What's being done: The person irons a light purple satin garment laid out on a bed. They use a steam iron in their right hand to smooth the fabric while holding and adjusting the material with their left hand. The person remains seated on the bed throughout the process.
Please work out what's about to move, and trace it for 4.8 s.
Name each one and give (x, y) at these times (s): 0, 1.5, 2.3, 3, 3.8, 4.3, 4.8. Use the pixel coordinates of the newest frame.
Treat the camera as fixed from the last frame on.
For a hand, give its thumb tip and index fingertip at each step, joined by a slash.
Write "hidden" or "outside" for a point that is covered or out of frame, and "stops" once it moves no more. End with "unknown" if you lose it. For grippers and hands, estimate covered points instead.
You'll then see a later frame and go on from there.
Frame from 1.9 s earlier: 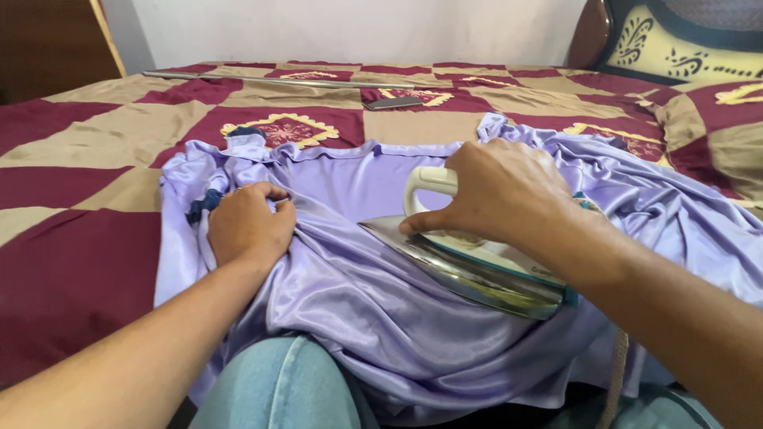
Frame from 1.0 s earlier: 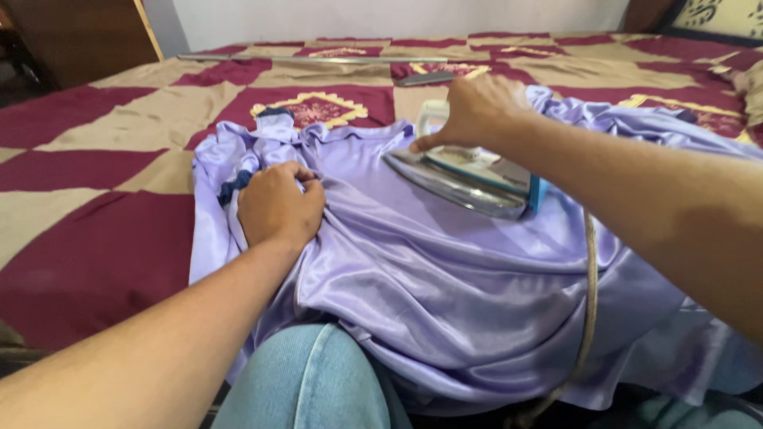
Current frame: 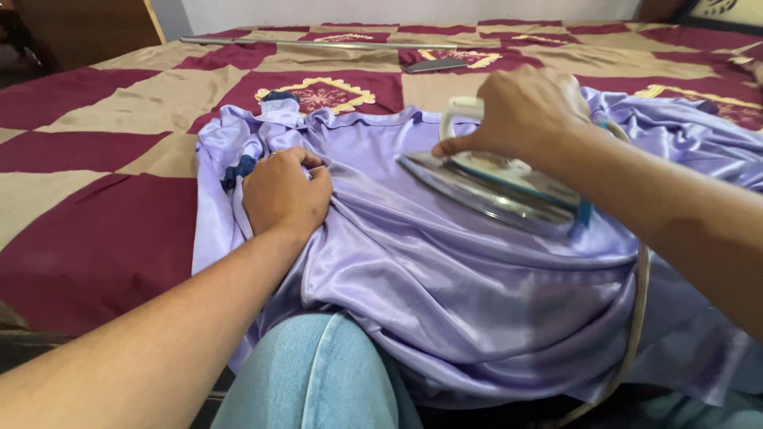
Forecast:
white and teal steam iron: (501, 179) (507, 181) (519, 200) (484, 182) (498, 200) (519, 228) (466, 146)
right hand: (441, 163)/(510, 133) (444, 161)/(511, 133) (450, 185)/(515, 151) (424, 168)/(479, 135) (428, 181)/(491, 146) (444, 205)/(489, 165) (413, 128)/(470, 101)

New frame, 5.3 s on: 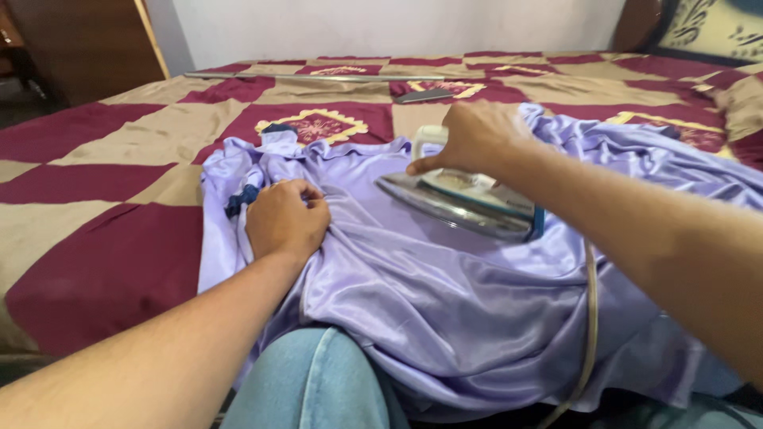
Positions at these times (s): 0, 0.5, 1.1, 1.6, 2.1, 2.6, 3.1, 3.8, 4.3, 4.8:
white and teal steam iron: (467, 195) (506, 246) (434, 176) (455, 201) (507, 243) (456, 181) (449, 170) (511, 262) (457, 172) (464, 184)
right hand: (414, 179)/(465, 152) (423, 226)/(484, 191) (382, 166)/(434, 139) (397, 184)/(455, 158) (429, 226)/(480, 193) (402, 167)/(457, 141) (406, 158)/(455, 132) (424, 243)/(476, 203) (410, 164)/(459, 135) (414, 171)/(460, 143)

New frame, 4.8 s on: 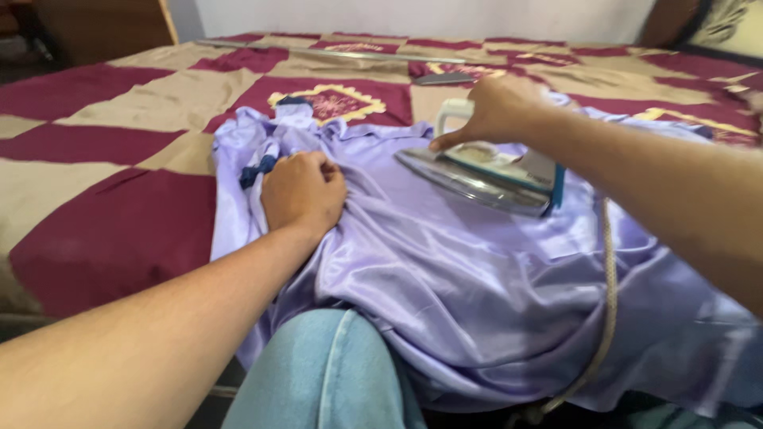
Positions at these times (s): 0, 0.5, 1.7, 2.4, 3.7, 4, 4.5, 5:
white and teal steam iron: (489, 169) (514, 206) (537, 230) (538, 159) (496, 168) (483, 151) (500, 181) (535, 212)
right hand: (437, 152)/(487, 126) (446, 188)/(508, 157) (462, 207)/(517, 173) (486, 145)/(542, 126) (444, 157)/(497, 129) (437, 143)/(492, 118) (449, 170)/(496, 139) (460, 200)/(508, 161)

